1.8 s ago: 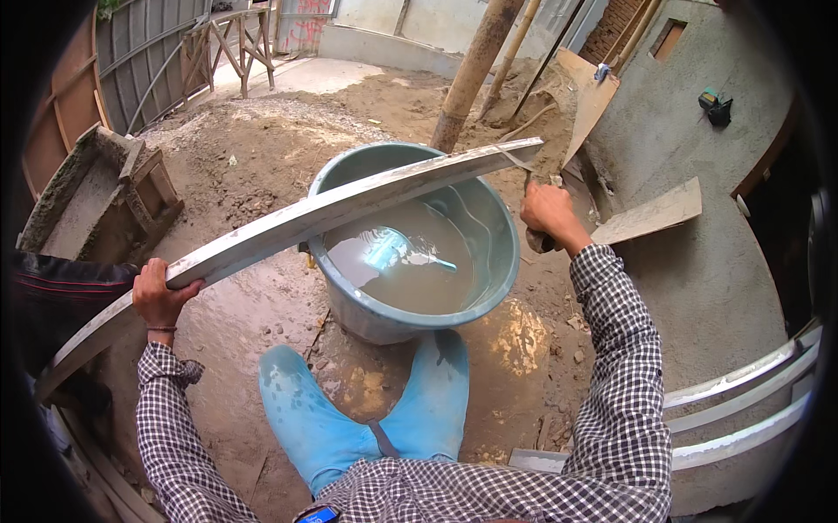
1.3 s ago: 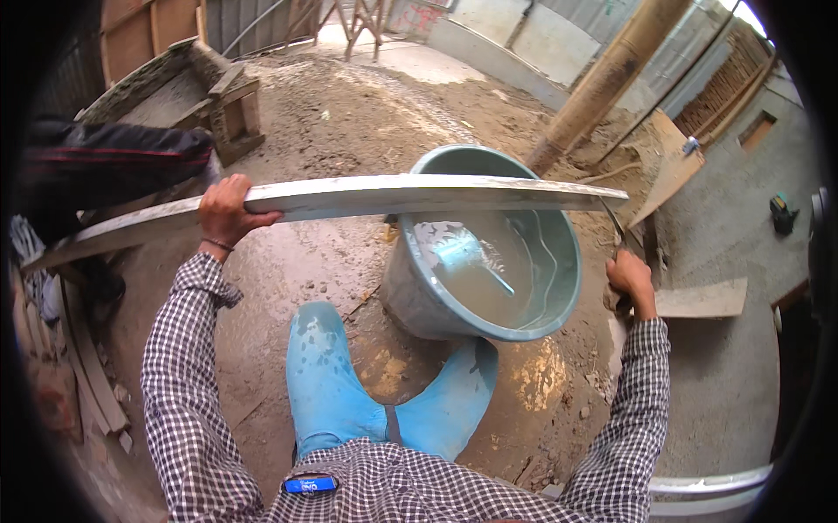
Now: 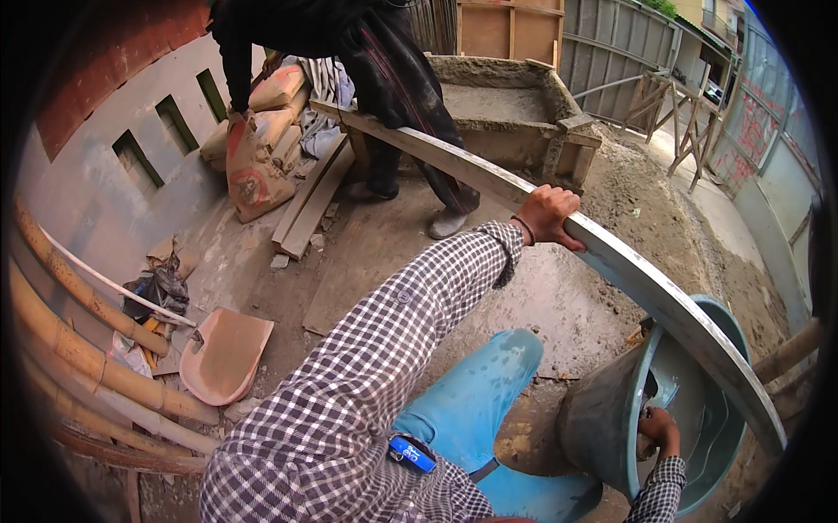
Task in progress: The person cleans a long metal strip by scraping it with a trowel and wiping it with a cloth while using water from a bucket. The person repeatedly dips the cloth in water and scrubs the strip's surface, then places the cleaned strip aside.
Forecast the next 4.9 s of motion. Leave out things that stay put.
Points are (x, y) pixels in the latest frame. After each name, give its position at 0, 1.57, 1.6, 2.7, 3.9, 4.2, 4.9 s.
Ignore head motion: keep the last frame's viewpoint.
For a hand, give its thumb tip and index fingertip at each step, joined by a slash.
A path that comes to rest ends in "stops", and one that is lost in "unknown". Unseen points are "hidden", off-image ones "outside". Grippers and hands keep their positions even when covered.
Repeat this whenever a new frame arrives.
long metal strip: (583, 233) (578, 239) (572, 240) (606, 259) (628, 276) (629, 286) (643, 302)
wooden-handled trowel: (647, 408) (700, 431) (693, 424) (529, 424) stops
brown wiping cloth: hidden hidden hidden hidden (751, 366) (725, 332) (771, 401)
left hand: (582, 249)/(567, 212) (595, 246)/(573, 222) (594, 247)/(572, 222) (579, 233)/(562, 211) (581, 230)/(568, 210) (564, 223)/(552, 203) (565, 226)/(552, 204)
right hand: (636, 424)/(644, 417) (674, 457)/(686, 452) (672, 456)/(684, 453) (547, 407)/(564, 408) (755, 374)/(760, 358) (713, 353)/(717, 339) (768, 406)/(767, 400)

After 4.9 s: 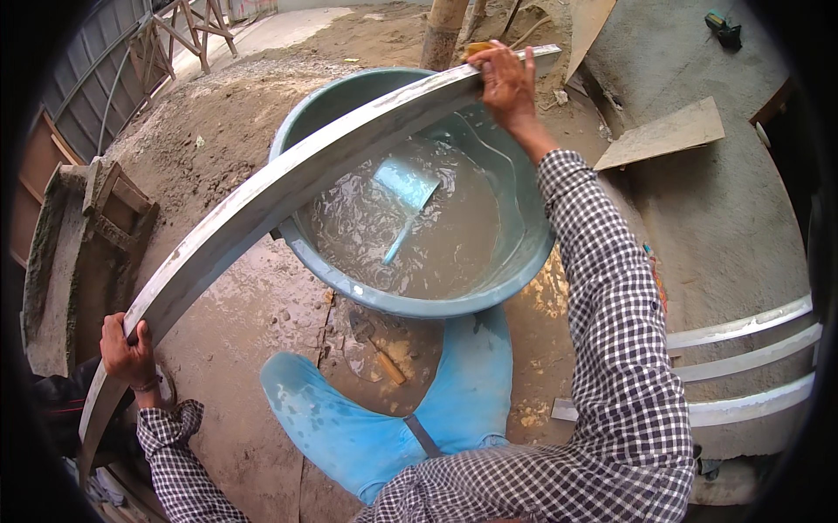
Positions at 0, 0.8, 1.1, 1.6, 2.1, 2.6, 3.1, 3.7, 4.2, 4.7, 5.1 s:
long metal strip: (255, 209) (275, 193) (288, 173) (183, 298) (230, 325) (320, 238) (291, 257) (224, 315) (230, 322) (222, 296) (261, 276)
wooden-handled trowel: (375, 348) (375, 348) (375, 348) (375, 348) (375, 348) (375, 348) (375, 348) (375, 348) (365, 335) (363, 329) (542, 170)
brown wiping cloth: (479, 52) (532, 39) (524, 15) (550, 27) (571, 39) (588, 49) (610, 154) hidden hidden hidden hidden
left hand: (142, 316)/(124, 319) (140, 327)/(122, 332) (148, 330)/(135, 334) (170, 307)/(149, 320) (218, 339)/(191, 351) (192, 399)/(171, 404) (201, 382)/(173, 388) (201, 373)/(170, 376) (215, 380)/(180, 387) (197, 364)/(165, 374) (239, 332)/(198, 335)
right hand: (484, 59)/(472, 57) (534, 45)/(524, 37) (526, 29)/(513, 15) unknown

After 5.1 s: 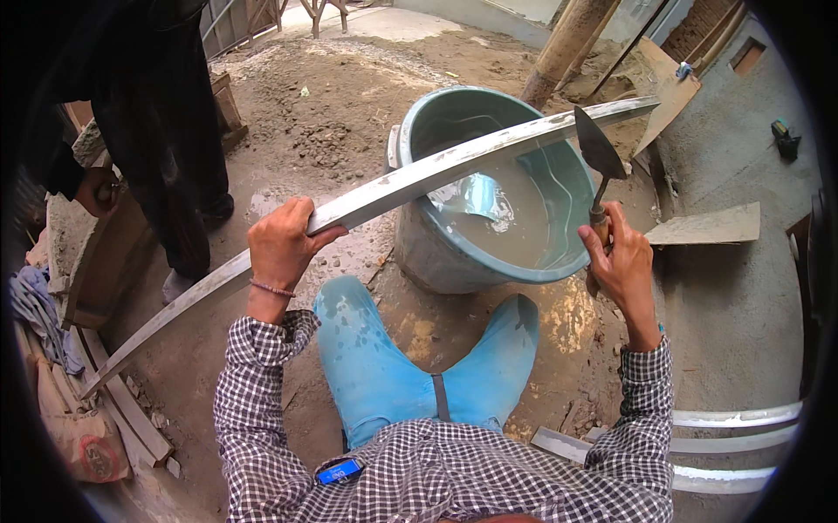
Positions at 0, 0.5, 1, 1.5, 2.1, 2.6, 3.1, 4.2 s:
long metal strip: (380, 196) (383, 188) (385, 190) (386, 189) (400, 185) (405, 180) (401, 178) (429, 164)
wooden-handled trowel: (601, 194) (509, 178) (526, 174) (552, 172) (599, 160) (604, 159) (602, 155) (640, 131)
right hand: (582, 235)/(597, 214) (541, 212)/(531, 185) (554, 218)/(548, 195) (573, 217)/(570, 198) (602, 204)/(602, 173) (612, 195)/(613, 174) (615, 190)/(616, 168) (642, 161)/(646, 150)

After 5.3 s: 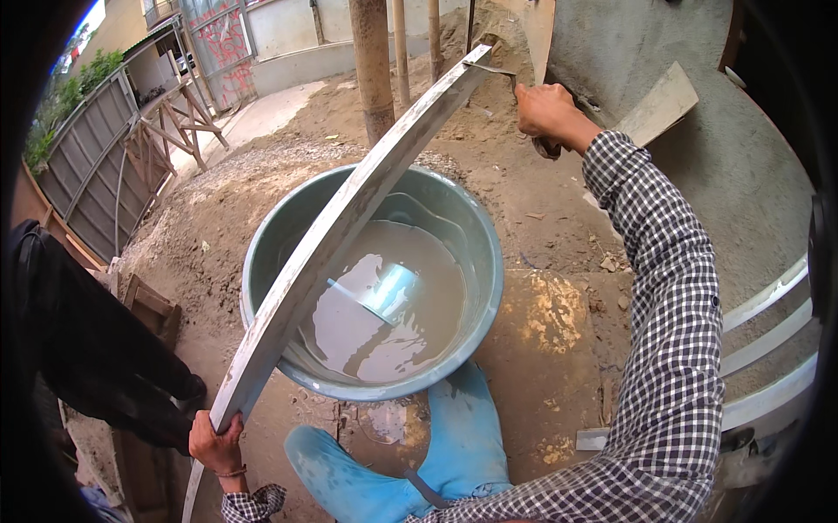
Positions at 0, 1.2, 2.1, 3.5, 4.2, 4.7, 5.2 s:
long metal strip: (299, 281) (287, 294) (253, 341) (248, 350) (235, 375) (279, 390) (327, 402)
wooden-handled trowel: (513, 84) (517, 66) (507, 404) (526, 424) stops
brown wiping cloth: hidden hidden hidden hidden (410, 306) (526, 274) (633, 337)
blue plastic water scoop: (390, 292) (390, 292) (390, 292) (390, 292) (383, 287) (487, 299) (605, 308)
left hand: (234, 413)/(213, 422) (235, 410)/(213, 420) (227, 396)/(205, 406) (230, 408)/(209, 414) (231, 409)/(206, 414) unknown
right hand: (531, 120)/(529, 106) (527, 91)/(535, 88) (502, 421)/(512, 407) (538, 390)/(548, 381) (401, 315)/(382, 303) (453, 247)/(465, 210) (619, 314)/(630, 302)

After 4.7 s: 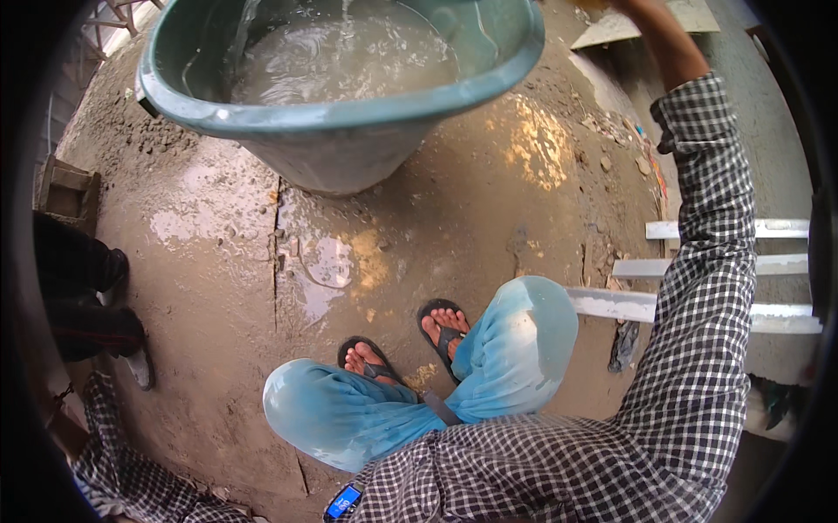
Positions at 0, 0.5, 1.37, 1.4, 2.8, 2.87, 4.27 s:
long metal strip: (151, 202) (225, 208) (382, 258) (383, 259) (382, 277) (381, 276) (397, 279)
brown wiping cloth: (592, 5) (676, 175) (505, 248) (508, 247) (467, 203) (477, 188) (459, 204)
blue plastic water scoop: (496, 64) (649, 124) (484, 207) stops
right hand: outside (665, 139)/(673, 133) (487, 240)/(496, 228) (494, 232)/(502, 220) (475, 208)/(460, 196) (489, 193)/(477, 178) (486, 225)/(472, 213)

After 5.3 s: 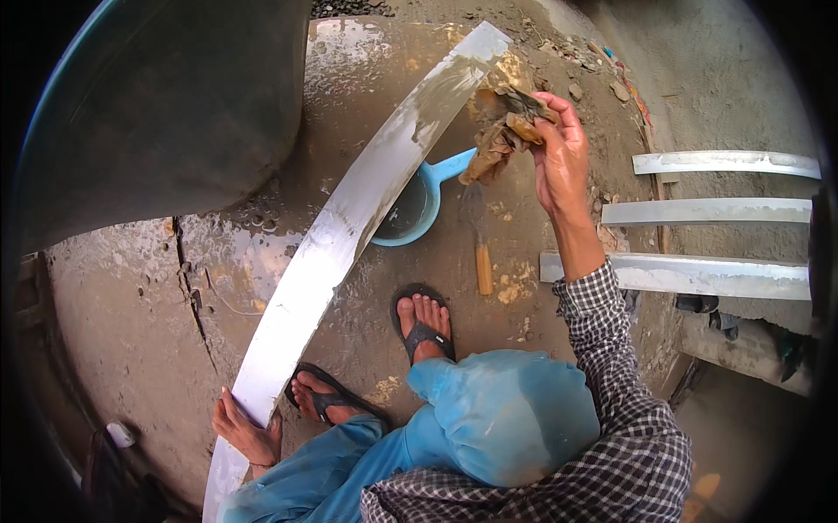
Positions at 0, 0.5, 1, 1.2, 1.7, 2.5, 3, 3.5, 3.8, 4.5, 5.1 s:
long metal strip: (314, 275) (321, 280) (324, 280) (320, 281) (321, 279) (317, 277) (327, 277) (322, 281) (302, 266) (298, 287) (310, 266)
brown wiping cloth: (504, 131) (410, 120) (409, 119) (467, 54) (456, 91) (463, 83) (472, 78) (505, 38) (520, 72) (409, 167) (472, 42)
right hand: (535, 117)/(530, 97) (431, 148)/(421, 138) (433, 123)/(423, 111) (473, 61)/(467, 57) (475, 100)/(464, 96) (478, 90)/(469, 85) (494, 74)/(481, 70) (521, 45)/(513, 39) (523, 66)/(511, 55) (415, 159)/(406, 149) (462, 55)/(457, 40)

